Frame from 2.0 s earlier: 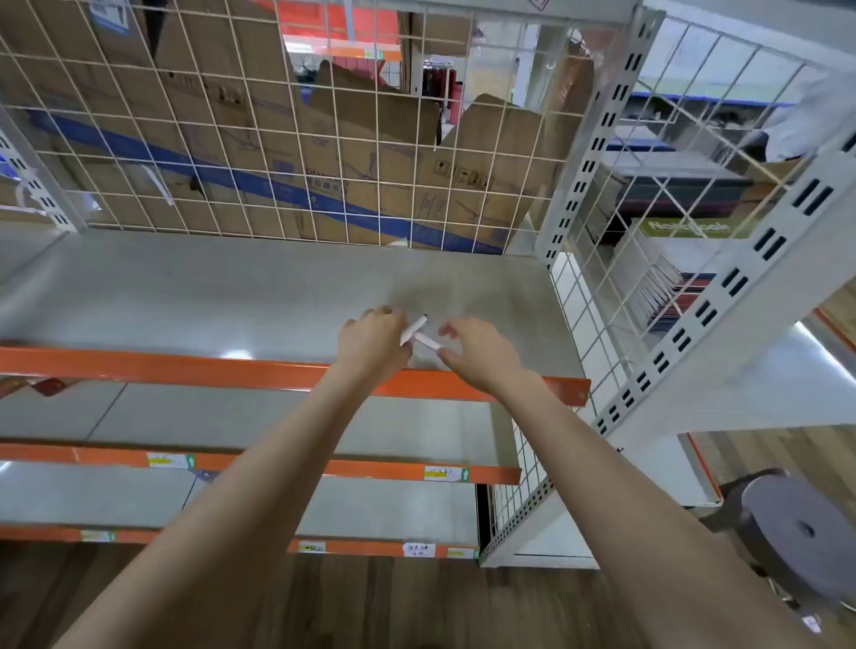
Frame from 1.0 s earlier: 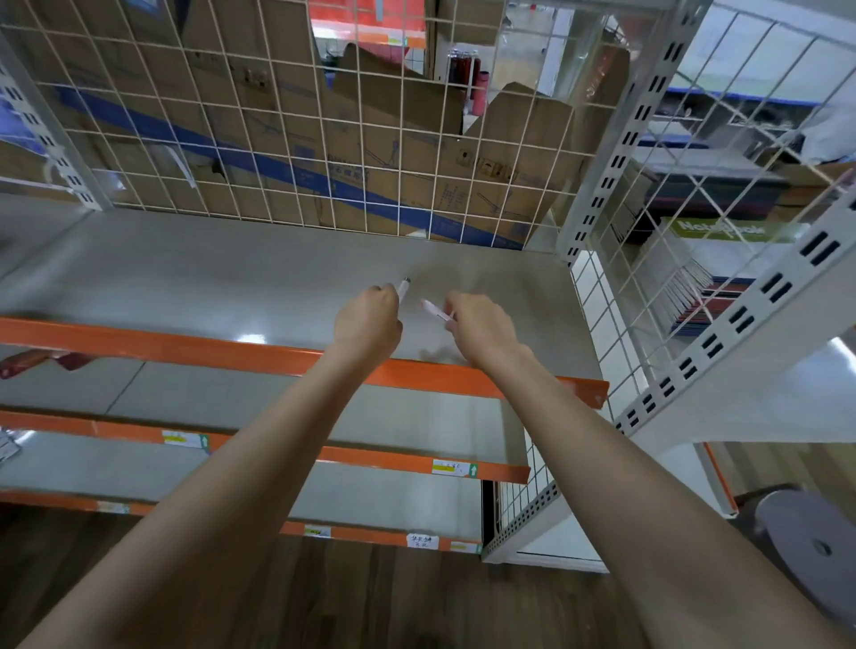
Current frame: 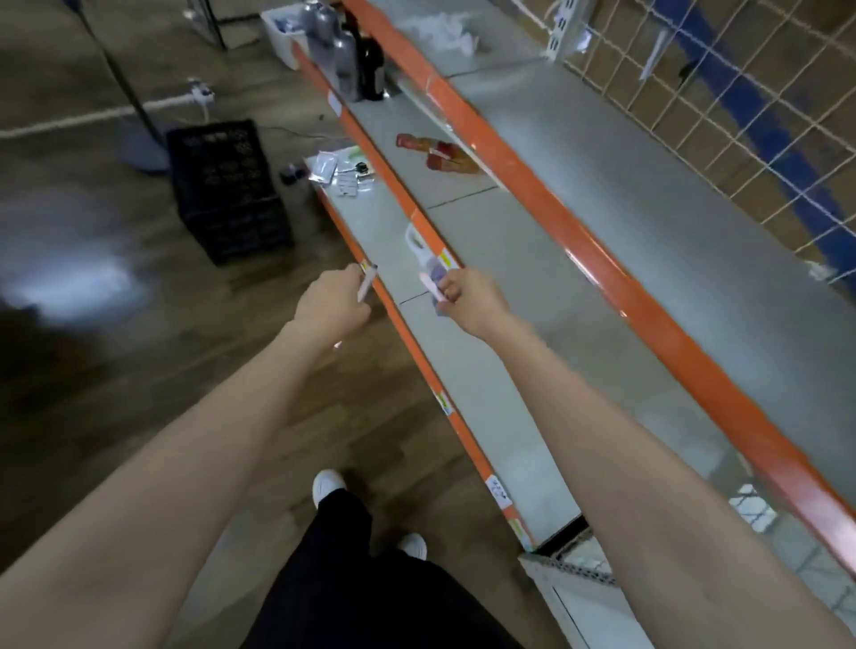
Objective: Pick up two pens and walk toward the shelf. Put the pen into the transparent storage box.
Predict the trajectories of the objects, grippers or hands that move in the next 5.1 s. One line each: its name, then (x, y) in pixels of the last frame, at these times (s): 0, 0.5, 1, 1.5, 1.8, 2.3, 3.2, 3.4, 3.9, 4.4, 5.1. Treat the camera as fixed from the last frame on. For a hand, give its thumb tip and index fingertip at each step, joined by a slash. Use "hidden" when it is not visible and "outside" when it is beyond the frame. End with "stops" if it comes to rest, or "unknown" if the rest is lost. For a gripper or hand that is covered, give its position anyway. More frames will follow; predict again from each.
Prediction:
white pen with grey cap: (364, 288) (166, 270) outside outside outside outside hidden hidden hidden hidden hidden
white pen with peach cap: (436, 290) (263, 263) (41, 240) outside outside outside hidden hidden hidden hidden hidden
left hand: (357, 303)/(355, 291) (159, 283)/(155, 268) outside outside outside outside unknown
right hand: (443, 307)/(440, 299) (266, 269)/(263, 262) (44, 243)/(41, 238) outside outside outside unknown

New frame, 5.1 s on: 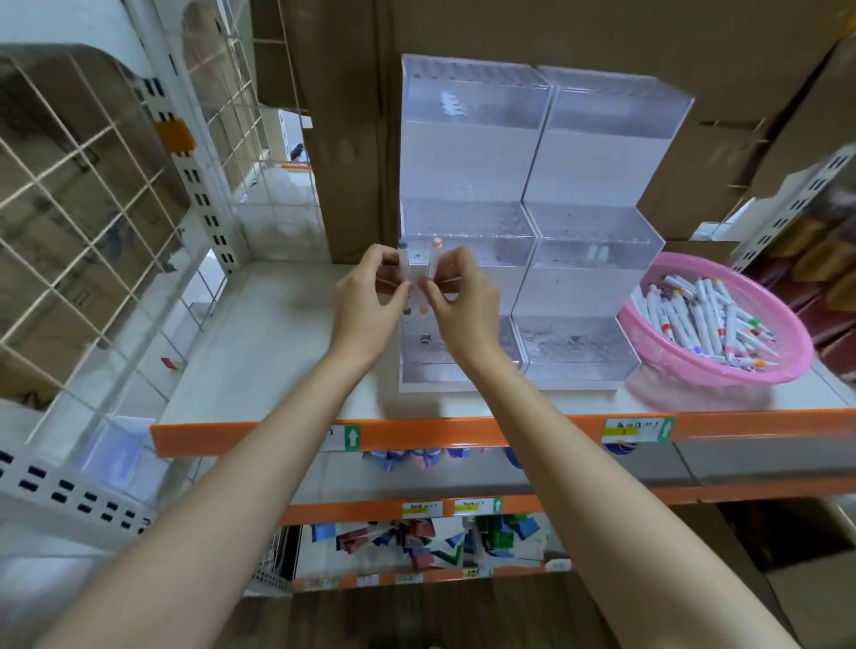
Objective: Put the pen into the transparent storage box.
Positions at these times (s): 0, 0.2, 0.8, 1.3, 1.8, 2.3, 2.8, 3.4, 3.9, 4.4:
white pen with grey cap: (404, 273) (412, 274) (413, 285) (416, 286) (409, 297) (409, 302) (409, 309) (409, 308) (410, 312) (408, 316)
white pen with peach cap: (431, 272) (431, 270) (433, 276) (431, 277) (431, 288) (426, 294) (426, 306) (424, 309) stops
left hand: (410, 280)/(404, 265) (414, 289)/(412, 249) (410, 275)/(410, 255) (414, 264)/(418, 248) (407, 279)/(407, 274) (410, 274)/(408, 268) (407, 277)/(409, 271) (392, 287)/(409, 265) (418, 277)/(415, 272) (414, 276)/(415, 275)
right hand: (426, 280)/(436, 277) (427, 283)/(437, 260) (430, 281)/(432, 241) (425, 273)/(431, 243) (433, 279)/(437, 256) (431, 265)/(436, 250) (432, 291)/(433, 278) (439, 302)/(434, 274) (435, 285)/(433, 278) (426, 282)/(424, 278)

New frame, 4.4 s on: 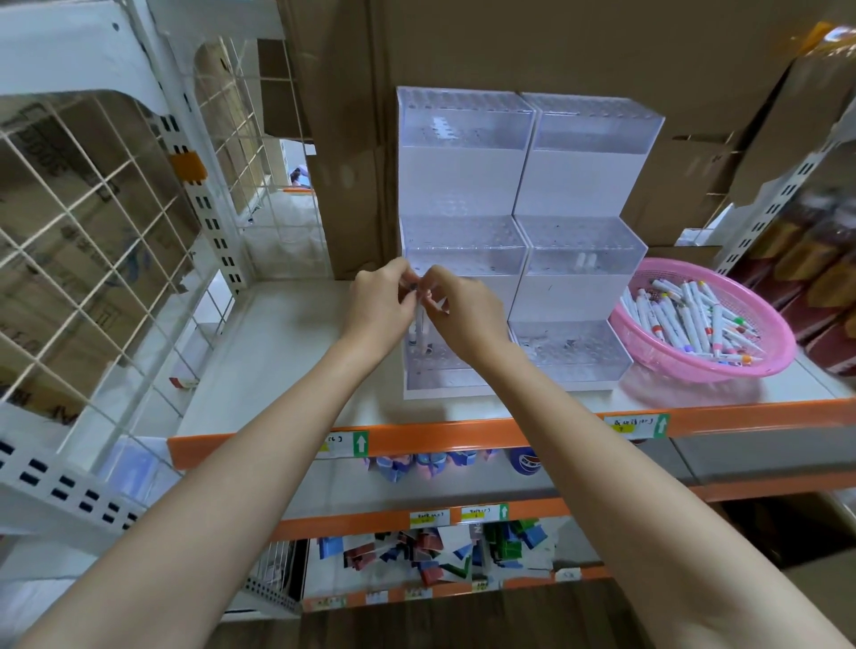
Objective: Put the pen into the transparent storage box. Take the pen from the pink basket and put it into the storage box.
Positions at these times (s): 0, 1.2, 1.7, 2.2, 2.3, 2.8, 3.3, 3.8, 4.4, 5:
white pen with brown cap: hidden hidden hidden hidden hidden hidden hidden (688, 292) (656, 298) (489, 306)
white pen with pink cap: hidden hidden hidden hidden hidden hidden hidden (720, 292) (684, 293) (516, 301)
left hand: (414, 288)/(415, 286) (495, 350)/(494, 298) (650, 351)/(645, 315) (679, 319)/(663, 325) (682, 322)/(669, 333) (689, 323)/(673, 328) (686, 318)/(676, 326) (689, 287)/(683, 271) (653, 284)/(663, 251) (489, 291)/(488, 263)
right hand: (426, 293)/(424, 289) (513, 343)/(519, 297) (661, 339)/(663, 303) (713, 320)/(714, 319) (705, 318)/(697, 309) (690, 330)/(682, 317) (692, 325)/(704, 316) (724, 313)/(713, 271) (671, 304)/(677, 250) (510, 308)/(512, 256)

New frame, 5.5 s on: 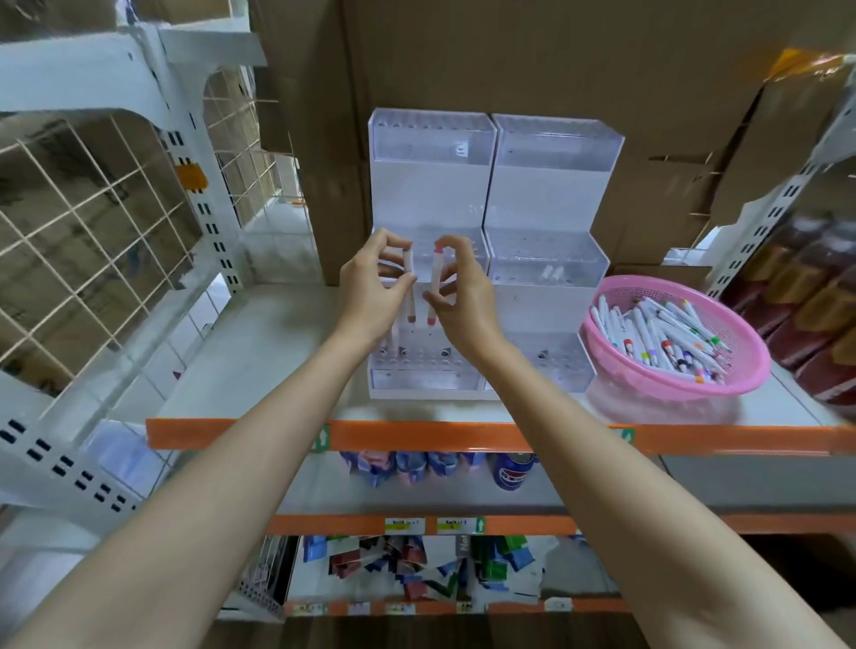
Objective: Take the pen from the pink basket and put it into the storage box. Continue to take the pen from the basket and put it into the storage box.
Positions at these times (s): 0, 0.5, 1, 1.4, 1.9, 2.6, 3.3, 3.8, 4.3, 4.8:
white pen with brown cap: (409, 284) (405, 293) (407, 305) (406, 320) stops
white pen with pink cap: (435, 285) (422, 289) (424, 294) (420, 306) (420, 311) (418, 325) stops
left hand: (415, 273)/(408, 250) (408, 281)/(404, 266) (410, 293)/(405, 278) (405, 297)/(399, 298) (404, 307)/(403, 304) (390, 313)/(401, 296) (400, 321)/(407, 293) (562, 373)/(567, 336) (662, 346)/(646, 332) (669, 346)/(645, 334)
right hand: (433, 291)/(435, 248) (416, 286)/(423, 254) (420, 295)/(427, 267) (424, 283)/(426, 275) (425, 288)/(426, 278) (422, 299)/(426, 293) (437, 316)/(432, 288) (601, 345)/(602, 318) (693, 343)/(687, 323) (689, 338)/(672, 336)

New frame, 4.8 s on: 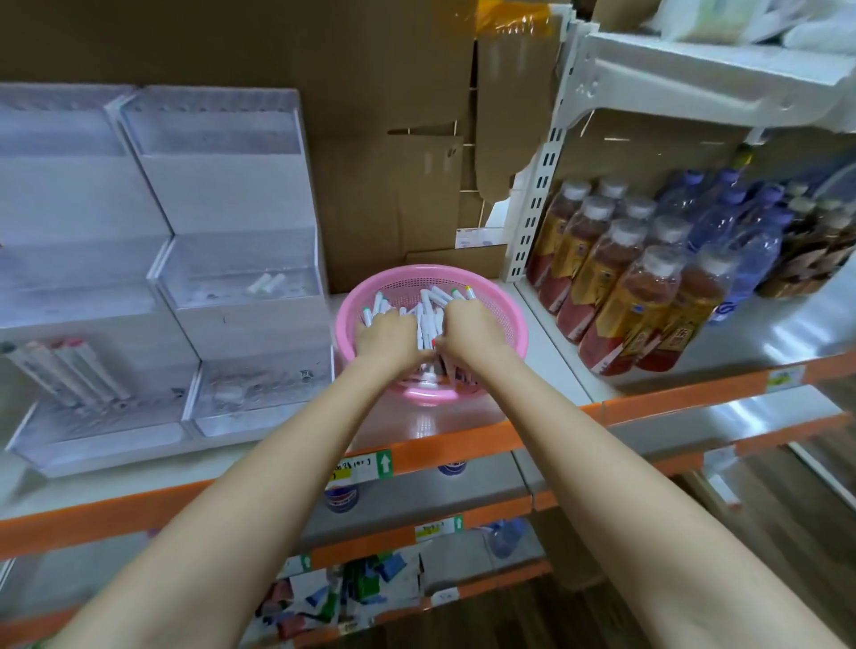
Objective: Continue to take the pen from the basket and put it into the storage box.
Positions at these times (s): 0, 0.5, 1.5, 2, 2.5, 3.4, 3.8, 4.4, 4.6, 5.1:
white pen with purple cap: hidden hidden (394, 294) (250, 329) (75, 335) (83, 330) (81, 334) (99, 352) (94, 354) (101, 359)
white pen with orange cap: hidden hidden (425, 311) (295, 314) (143, 318) (115, 323) (113, 329) (117, 343) stops
left hand: (433, 345)/(416, 333) (432, 344)/(414, 353) (395, 302)/(387, 284) (247, 336)/(244, 272) (58, 339)/(46, 280) (67, 328)/(57, 292) (67, 327)/(57, 293) (78, 328)/(76, 306) (70, 318)/(74, 306) (81, 333)/(84, 322)
right hand: (454, 332)/(443, 331) (444, 342)/(435, 334) (425, 323)/(421, 264) (285, 335)/(287, 265) (139, 332)/(121, 271) (102, 322)/(91, 284) (98, 329)/(86, 295) (90, 318)/(103, 311) (97, 316)/(106, 308) (104, 316)/(101, 307)

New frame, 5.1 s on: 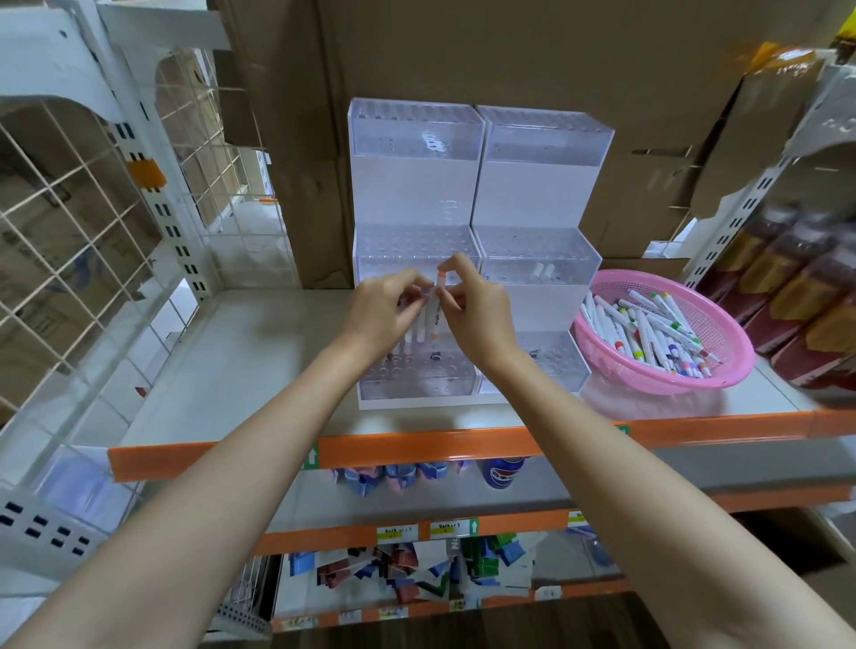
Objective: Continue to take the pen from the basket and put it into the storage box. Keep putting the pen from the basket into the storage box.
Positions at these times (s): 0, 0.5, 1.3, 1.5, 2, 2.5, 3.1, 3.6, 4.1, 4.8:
white pen with orange cap: (437, 306) (439, 303) (438, 305) (436, 306) (432, 321) stops
left hand: (427, 295)/(426, 287) (424, 303)/(422, 298) (409, 316)/(420, 298) (394, 327)/(411, 304) (396, 335)/(413, 298) (397, 333)/(414, 297) (510, 370)/(518, 328) (645, 346)/(625, 335) (645, 351)/(630, 348) (637, 320)/(624, 332)
right hand: (442, 284)/(442, 276) (446, 278)/(447, 271) (442, 284)/(443, 273) (443, 289)/(444, 274) (442, 306)/(440, 296) (437, 310)/(439, 297) (543, 342)/(542, 304) (661, 341)/(651, 317) (649, 343)/(663, 338) (656, 326)/(680, 331)

